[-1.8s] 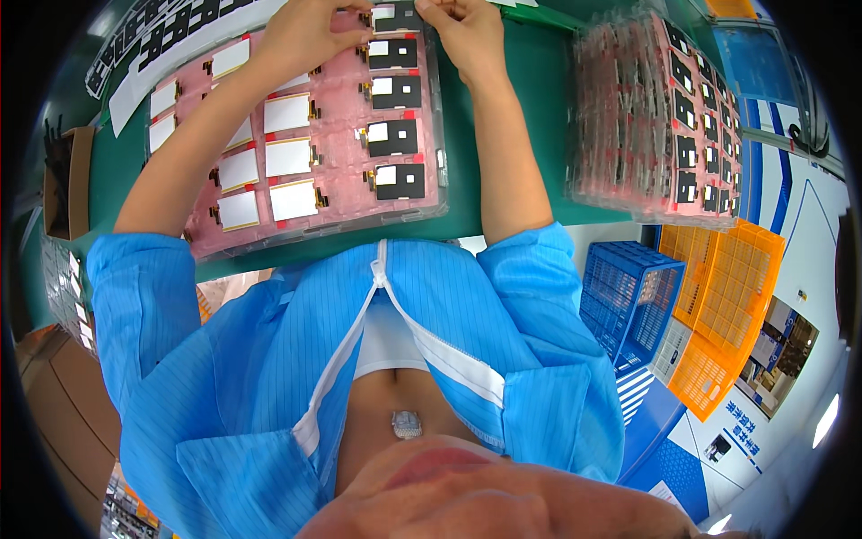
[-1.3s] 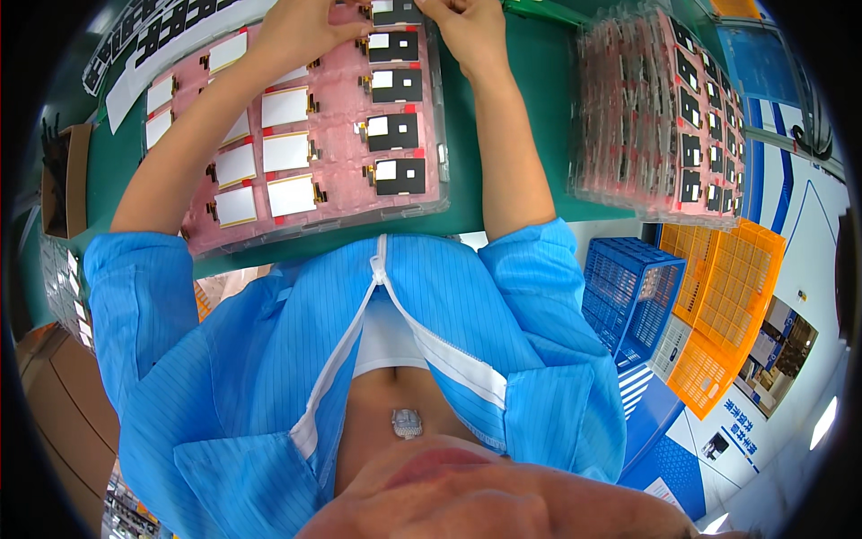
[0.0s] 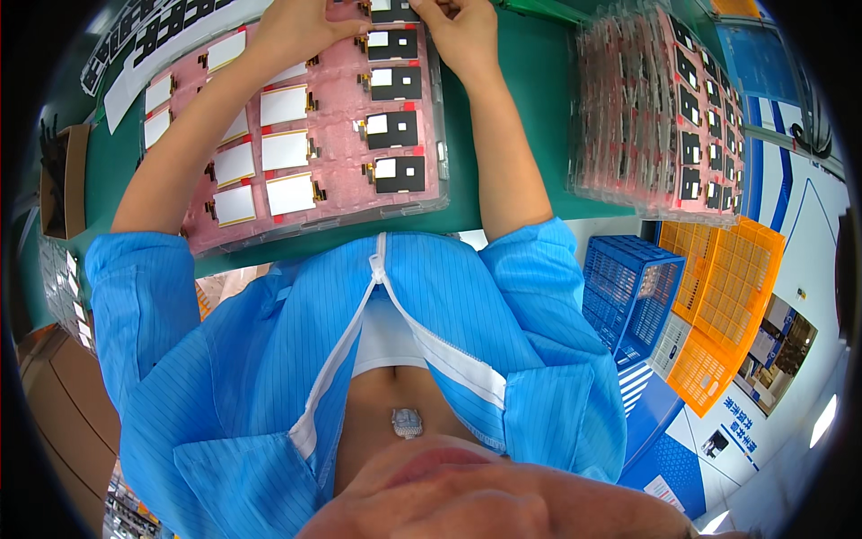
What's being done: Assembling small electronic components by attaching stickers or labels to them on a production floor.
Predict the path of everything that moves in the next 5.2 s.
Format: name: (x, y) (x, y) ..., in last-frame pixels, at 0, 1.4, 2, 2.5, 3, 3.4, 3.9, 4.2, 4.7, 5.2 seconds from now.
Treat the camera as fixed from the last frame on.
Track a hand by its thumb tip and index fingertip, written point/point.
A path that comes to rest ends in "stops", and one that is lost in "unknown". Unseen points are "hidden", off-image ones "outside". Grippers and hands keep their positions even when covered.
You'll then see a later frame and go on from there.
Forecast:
black die-cut sticker: hidden outside outside outside (469, 39) (435, 144) (408, 127) (347, 145) (326, 163) (311, 188)
left hand: (357, 29)/(355, 4) (336, 5)/outside outside outside (266, 52)/(280, 25) (283, 198)/(274, 164) (305, 196)/(289, 164) (303, 199)/(287, 163) (299, 206)/(288, 165) (300, 207)/(290, 164)
right hand: outside/(419, 1) outside outside outside (465, 49)/(492, 17) (438, 146)/(444, 98) (414, 137)/(411, 110) (362, 149)/(334, 138) (333, 163)/(319, 151) (293, 181)/(299, 174)

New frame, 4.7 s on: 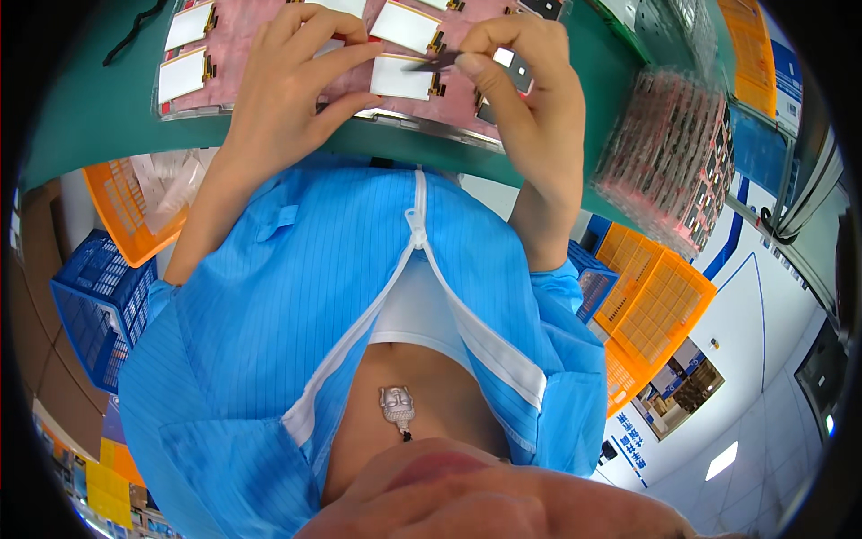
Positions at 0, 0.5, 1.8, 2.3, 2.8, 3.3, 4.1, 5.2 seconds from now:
black die-cut sticker: (438, 62) (402, 78) (400, 79) (398, 79) (399, 80) (394, 80) (406, 80) (406, 80)
right hand: (456, 65)/(458, 46) (409, 60)/(419, 55) (407, 60)/(418, 60) (407, 62)/(417, 60) (407, 61)/(417, 59) (407, 66)/(425, 52) outside outside

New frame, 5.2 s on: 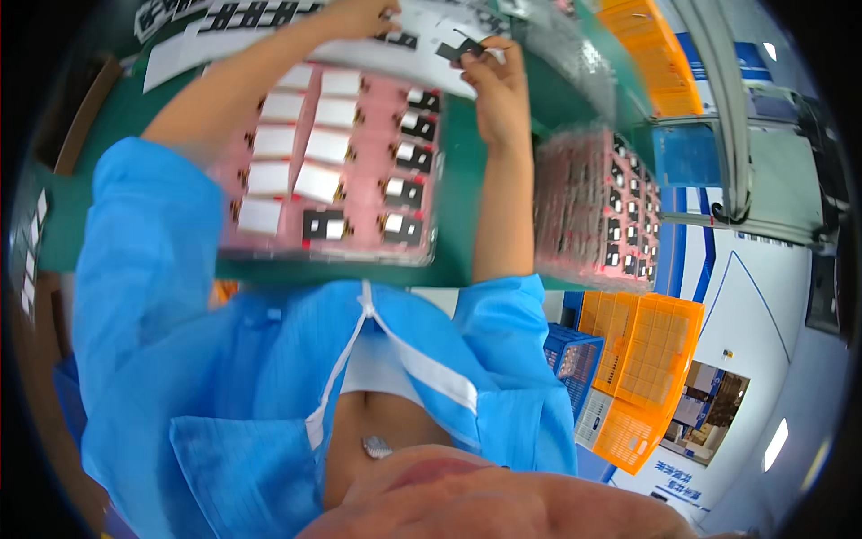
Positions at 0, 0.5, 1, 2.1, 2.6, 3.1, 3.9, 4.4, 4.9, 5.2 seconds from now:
black die-cut sticker: (461, 51) (391, 170) (379, 144) (339, 173) (337, 175) (338, 174) (336, 174) stops
left hand: (404, 35)/(406, 19) (294, 174)/(306, 146) (306, 178)/(317, 147) (319, 205)/(311, 165) (332, 195)/(334, 155) (312, 190)/(318, 155) (314, 182)/(320, 149) (313, 181)/(321, 149) (329, 199)/(331, 161) (319, 200)/(315, 173)
right hand: (469, 65)/(486, 49) (396, 166)/(396, 121) (392, 145)/(394, 135) (340, 161)/(343, 160) stops

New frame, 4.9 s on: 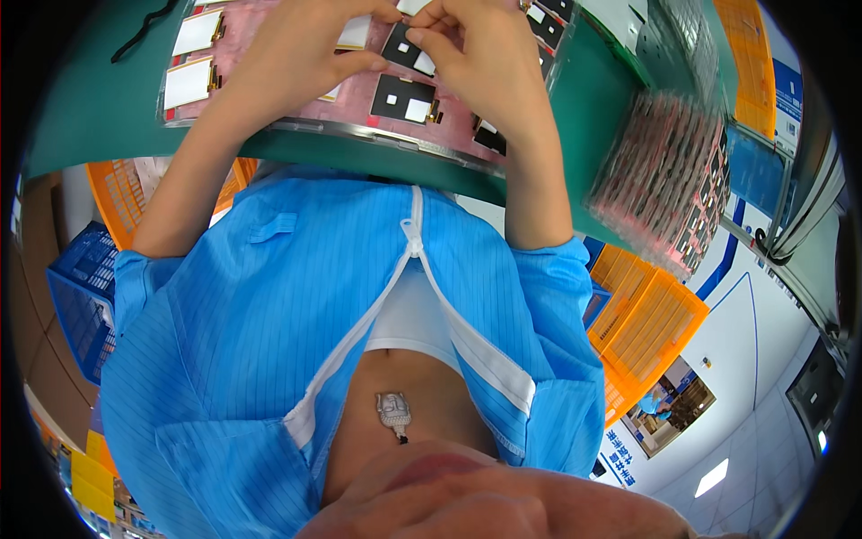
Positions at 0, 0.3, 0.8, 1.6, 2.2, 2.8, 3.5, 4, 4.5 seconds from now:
left hand: (396, 78)/(411, 28) (383, 77)/(387, 39) (388, 78)/(400, 26) (384, 87)/(403, 25) (385, 89)/(404, 26) (390, 78)/(417, 28) unknown

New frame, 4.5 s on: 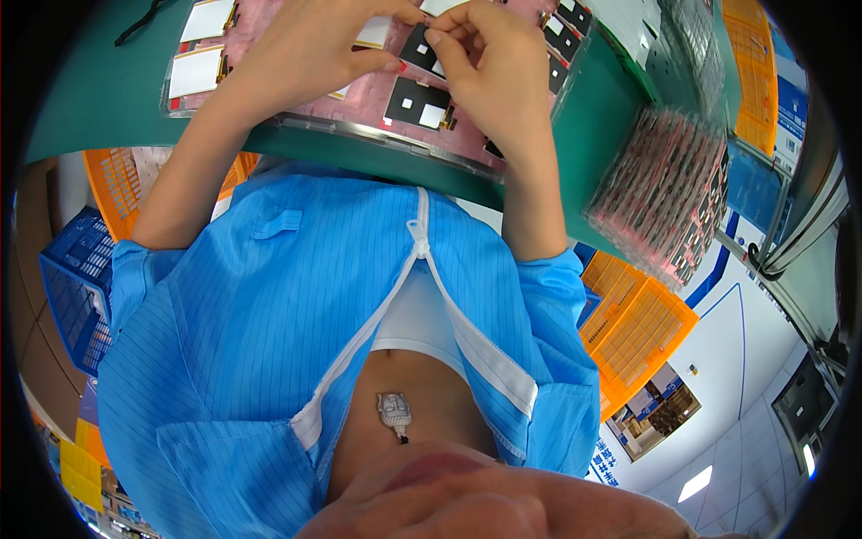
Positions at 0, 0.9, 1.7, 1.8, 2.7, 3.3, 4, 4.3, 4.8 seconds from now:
black die-cut sticker: hidden hidden outside outside outside (620, 44) (493, 19) (453, 9) (443, 8)
left hand: (408, 87)/(433, 30) (415, 77)/(436, 35) outside outside outside outside (385, 3)/outside (384, 4)/outside (399, 8)/outside
right hand: (436, 34)/(441, 33) (419, 41)/(444, 38) outside outside outside (599, 39)/(619, 16) (510, 11)/outside (463, 3)/outside (450, 2)/(454, 6)

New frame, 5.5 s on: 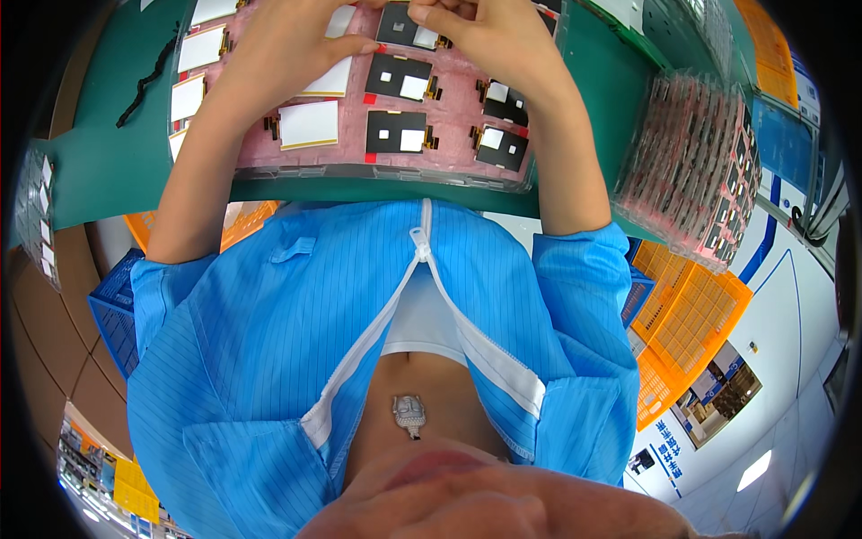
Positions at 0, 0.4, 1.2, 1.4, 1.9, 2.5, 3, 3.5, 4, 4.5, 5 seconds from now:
left hand: (357, 48)/(366, 10) (359, 48)/(368, 10) (360, 48)/(368, 10) (362, 47)/(370, 7) (338, 17)/outside outside outside outside outside (373, 4)/outside (371, 9)/outside
right hand: (411, 16)/(417, 20) (409, 17)/(416, 20) (409, 20)/(418, 16) (410, 16)/(425, 6) outside outside outside outside outside outside outside

